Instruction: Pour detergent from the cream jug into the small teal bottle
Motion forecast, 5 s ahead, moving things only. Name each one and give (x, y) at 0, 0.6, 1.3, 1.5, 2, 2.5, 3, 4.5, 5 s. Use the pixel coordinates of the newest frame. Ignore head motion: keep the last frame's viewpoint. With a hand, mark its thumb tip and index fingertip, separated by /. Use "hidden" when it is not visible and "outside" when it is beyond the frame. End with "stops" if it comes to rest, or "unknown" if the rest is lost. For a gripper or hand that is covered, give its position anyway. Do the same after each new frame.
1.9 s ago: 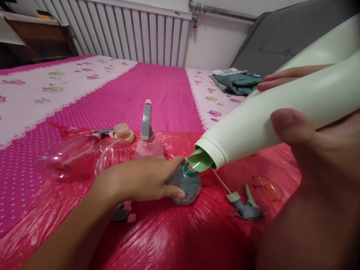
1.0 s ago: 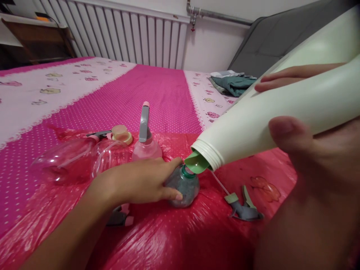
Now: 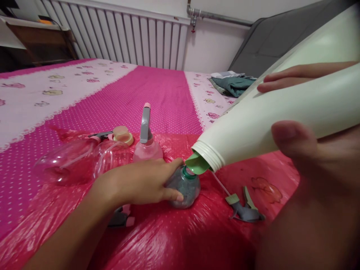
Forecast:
cream detergent jug: (296, 93) (297, 93) (298, 92) (297, 92) (298, 92) (298, 92) (300, 92) (303, 92) (304, 93)
right hand: (262, 127)/(266, 90) (262, 132)/(271, 89) (262, 129)/(265, 89) (259, 130)/(267, 87) (259, 137)/(269, 91) (258, 137)/(268, 91) (260, 136)/(268, 91) (272, 148)/(274, 87) (265, 147)/(267, 87)

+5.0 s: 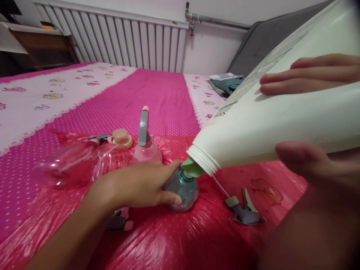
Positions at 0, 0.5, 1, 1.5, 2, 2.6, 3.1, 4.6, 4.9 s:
cream detergent jug: (296, 97) (293, 97) (298, 98) (298, 97) (300, 96) (301, 96) (301, 96) (305, 94) (306, 94)
right hand: (260, 151)/(262, 91) (263, 137)/(264, 91) (262, 132)/(261, 94) (259, 132)/(259, 94) (261, 132)/(262, 91) (257, 132)/(260, 93) (258, 132)/(261, 92) (257, 132)/(259, 95) (258, 131)/(257, 97)

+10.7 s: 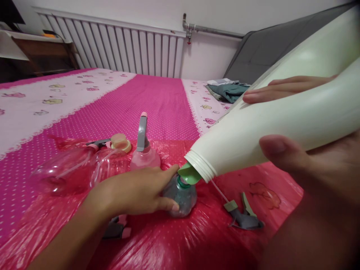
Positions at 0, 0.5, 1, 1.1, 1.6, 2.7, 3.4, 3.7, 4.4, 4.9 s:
right hand: (249, 142)/(253, 103) (254, 140)/(255, 101) (251, 141)/(254, 104) (251, 141)/(255, 102) (250, 141)/(254, 102) (249, 145)/(254, 99) (253, 160)/(254, 101) (259, 166)/(258, 100) (250, 155)/(254, 101) (258, 164)/(255, 101)

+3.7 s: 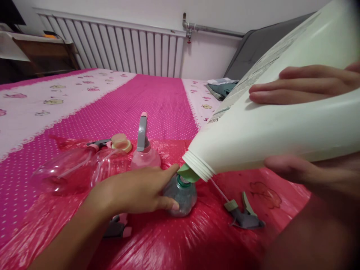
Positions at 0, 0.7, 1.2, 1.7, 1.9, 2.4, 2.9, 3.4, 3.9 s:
right hand: (259, 165)/(257, 99) (249, 154)/(254, 101) (257, 163)/(255, 101) (255, 157)/(254, 99) (248, 152)/(255, 100) (256, 153)/(252, 103) (257, 142)/(255, 102) (258, 152)/(254, 101) (258, 154)/(253, 101)

